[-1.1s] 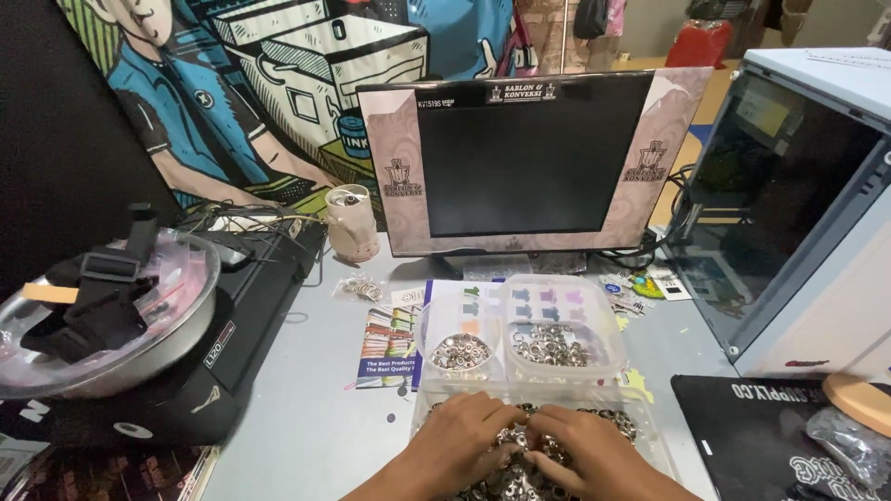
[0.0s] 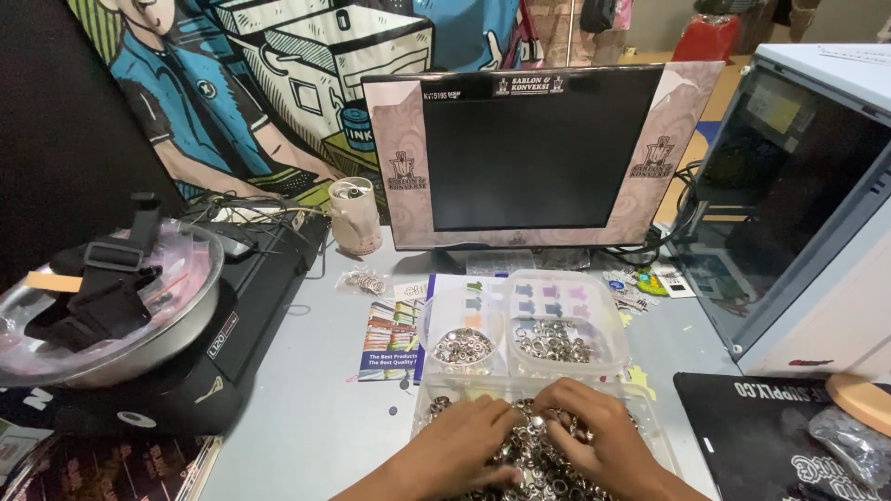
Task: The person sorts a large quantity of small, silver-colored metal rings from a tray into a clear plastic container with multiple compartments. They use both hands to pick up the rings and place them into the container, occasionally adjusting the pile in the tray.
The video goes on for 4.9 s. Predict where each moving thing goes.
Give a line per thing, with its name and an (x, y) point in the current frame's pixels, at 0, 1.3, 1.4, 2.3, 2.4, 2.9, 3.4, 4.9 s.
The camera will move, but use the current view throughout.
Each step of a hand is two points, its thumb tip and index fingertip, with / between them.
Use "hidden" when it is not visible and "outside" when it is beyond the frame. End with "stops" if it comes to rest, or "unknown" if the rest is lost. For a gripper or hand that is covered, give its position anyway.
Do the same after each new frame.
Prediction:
small silver metal ring: hidden hidden hidden (503, 425) (500, 422) (449, 344) hidden hidden
left hand: (522, 480)/(524, 422) (493, 435)/(508, 425) (493, 440)/(507, 425) (524, 446)/(521, 420) (523, 440)/(523, 420) (456, 346)/(455, 336) (512, 422)/(514, 401) (506, 407)/(500, 406)
right hand: (545, 419)/(535, 418) (540, 459)/(549, 451) (565, 472)/(534, 434) (530, 434)/(525, 431) (527, 436)/(522, 430) (524, 450)/(518, 438) (530, 480)/(536, 482) (520, 461)/(520, 455)

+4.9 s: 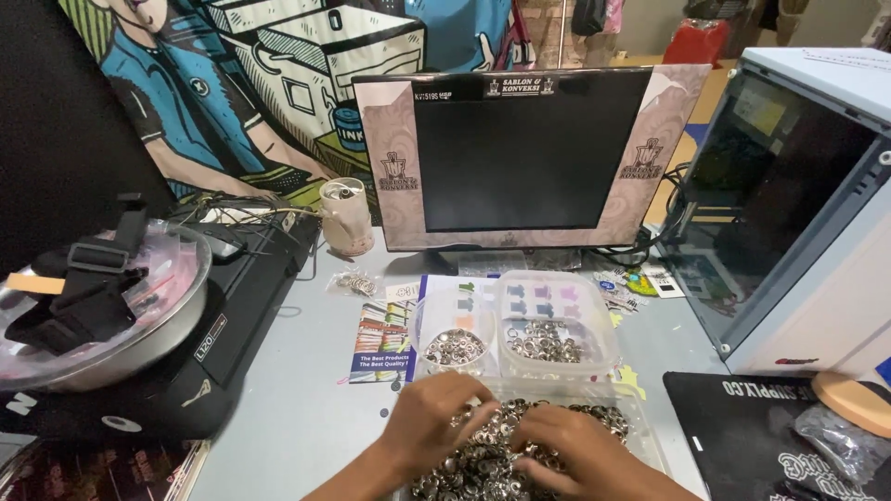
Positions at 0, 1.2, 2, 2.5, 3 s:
left hand: (499, 408)/(492, 407) (513, 445)/(510, 418) (515, 446)/(501, 429) (495, 408)/(494, 407) (443, 346)/(443, 323)
right hand: (513, 462)/(513, 456) (535, 441)/(512, 418) (526, 448)/(522, 435) (540, 445)/(521, 431) (536, 439)/(534, 411)

